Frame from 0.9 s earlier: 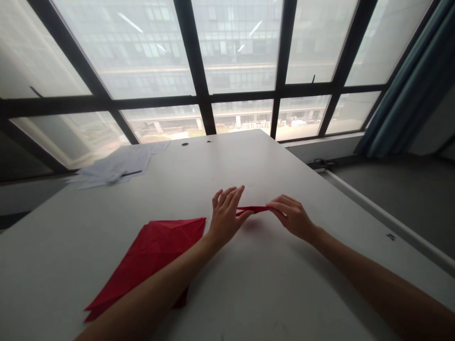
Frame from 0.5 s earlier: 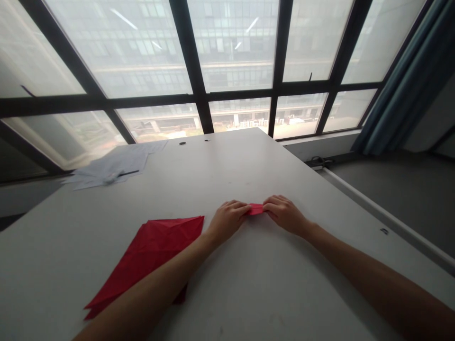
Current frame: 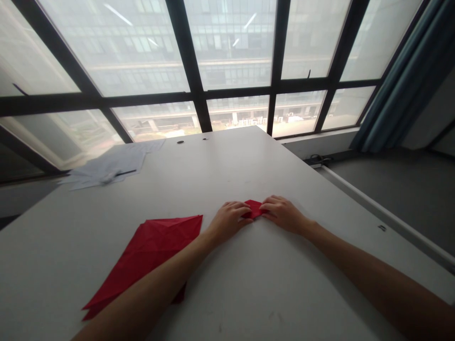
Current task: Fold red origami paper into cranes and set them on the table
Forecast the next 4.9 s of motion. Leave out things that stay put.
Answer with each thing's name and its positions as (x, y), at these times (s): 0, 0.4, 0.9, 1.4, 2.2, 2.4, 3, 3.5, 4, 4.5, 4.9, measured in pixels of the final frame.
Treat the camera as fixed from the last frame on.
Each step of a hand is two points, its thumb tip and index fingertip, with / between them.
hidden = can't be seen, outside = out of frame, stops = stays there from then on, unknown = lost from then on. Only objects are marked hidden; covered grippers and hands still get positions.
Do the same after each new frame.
left hand: (252, 220)/(253, 214) (250, 214)/(254, 214) (247, 212)/(250, 210) (248, 214)/(254, 215) (252, 222)/(256, 206) (252, 221)/(256, 207) (248, 214)/(253, 206) (251, 214)/(256, 209) (254, 218)/(259, 206) (250, 215)/(256, 211) (253, 217)/(256, 214)
right hand: (263, 214)/(261, 214) (264, 210)/(262, 213) (265, 207)/(264, 210) (268, 199)/(267, 201) (255, 221)/(257, 200) (265, 210)/(269, 195) (260, 217)/(254, 211) (259, 216)/(252, 218) (262, 211)/(259, 207) (262, 217)/(260, 207) (261, 214)/(259, 212)

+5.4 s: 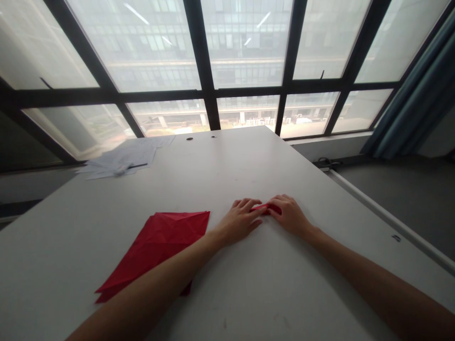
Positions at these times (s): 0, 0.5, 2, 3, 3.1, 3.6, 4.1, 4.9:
red folded origami paper crane: (264, 208) (267, 207) (264, 207) (269, 209) (269, 210) (261, 207) (234, 180) (234, 191)
left hand: (261, 220)/(270, 209) (270, 238)/(273, 215) (263, 222)/(255, 197) (258, 219)/(261, 210) (256, 216)/(260, 212) (254, 207)/(256, 205) (231, 186)/(235, 189) (233, 204)/(228, 200)
right hand: (269, 209)/(266, 208) (272, 207)/(269, 209) (271, 208)/(268, 209) (278, 203)/(274, 198) (275, 209)/(274, 202) (269, 200)/(265, 200) (238, 184)/(237, 185) (236, 193)/(234, 199)

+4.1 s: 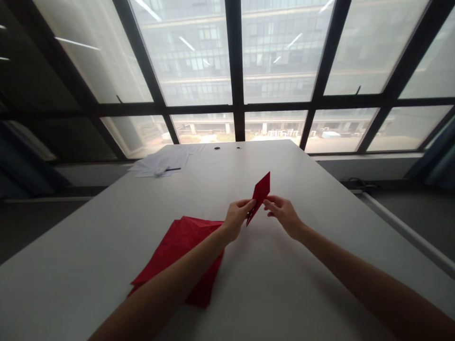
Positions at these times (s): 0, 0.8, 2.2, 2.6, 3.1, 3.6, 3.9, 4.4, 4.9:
red folded origami paper crane: (259, 194) (259, 205) (253, 209) (255, 210) (255, 210) (256, 210) (256, 210) (256, 211) (260, 207)
left hand: (257, 200)/(259, 203) (257, 218)/(252, 214) (251, 218)/(248, 212) (251, 217)/(252, 219) (251, 217)/(253, 217) (252, 219)/(254, 214) (251, 222)/(253, 214) (244, 221)/(252, 214) (246, 221)/(252, 213)
right hand: (264, 199)/(262, 199) (261, 208)/(258, 213) (254, 213)/(253, 215) (255, 213)/(255, 216) (255, 213)/(255, 217) (255, 212)/(255, 215) (256, 211)/(255, 215) (254, 213)/(254, 217) (257, 207)/(257, 211)

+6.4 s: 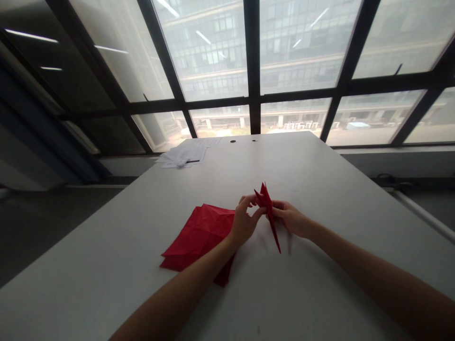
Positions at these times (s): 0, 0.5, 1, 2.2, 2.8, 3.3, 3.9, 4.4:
red folded origami paper crane: (267, 205) (267, 205) (268, 206) (274, 212) (270, 208) (257, 197) stops
left hand: (264, 207)/(262, 198) (265, 207)/(264, 205) (266, 207)/(270, 204) (274, 214)/(273, 211) (271, 210)/(271, 211) (257, 199)/(255, 199) (262, 204)/(259, 199) (260, 201)/(259, 200)
right hand: (267, 209)/(261, 206) (267, 208)/(261, 207) (269, 207)/(265, 207) (273, 197)/(273, 202) (279, 192)/(270, 194) (269, 205)/(267, 204) (271, 205)/(269, 208) (267, 215)/(265, 207)

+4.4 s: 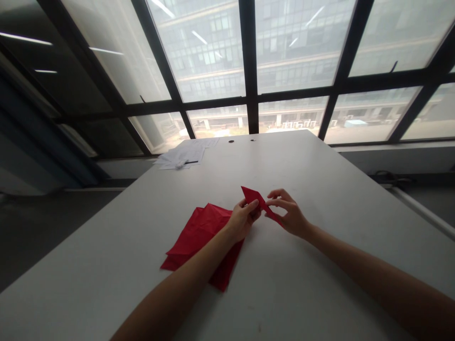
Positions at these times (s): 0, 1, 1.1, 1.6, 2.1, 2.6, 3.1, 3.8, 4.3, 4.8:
red folded origami paper crane: (255, 200) (256, 201) (256, 201) (257, 201) (261, 203) (261, 206) (263, 206) (267, 209) stops
left hand: (259, 201)/(258, 199) (262, 203)/(261, 202) (262, 203)/(261, 202) (264, 205)/(263, 203) (267, 209)/(267, 208) (271, 215)/(268, 210) (271, 218)/(271, 212) (272, 220)/(271, 217) (274, 223)/(273, 215) (276, 222)/(273, 216)
right hand: (266, 214)/(264, 206) (271, 206)/(265, 202) (270, 207)/(264, 202) (269, 204)/(267, 206) (270, 204)/(270, 210) (267, 205)/(269, 205) (267, 207)/(266, 207) (270, 204)/(271, 207) (269, 203)/(269, 208) (271, 201)/(270, 206)

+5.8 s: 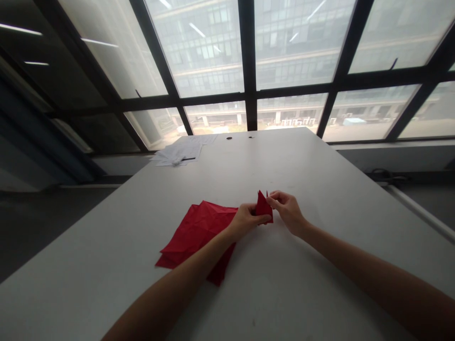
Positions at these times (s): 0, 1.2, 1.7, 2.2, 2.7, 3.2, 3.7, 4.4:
left hand: (272, 218)/(267, 218) (269, 209)/(269, 212) (269, 213)/(271, 214) (270, 212)/(270, 211) (266, 204)/(265, 208) (266, 206)/(265, 207) (268, 208)/(265, 211) (255, 197)/(256, 190)
right hand: (267, 198)/(269, 202) (269, 198)/(268, 198) (269, 198)/(268, 197) (268, 196)/(267, 206) (266, 200)/(265, 206) (269, 196)/(270, 203) (267, 197)/(267, 202) (264, 204)/(265, 210)

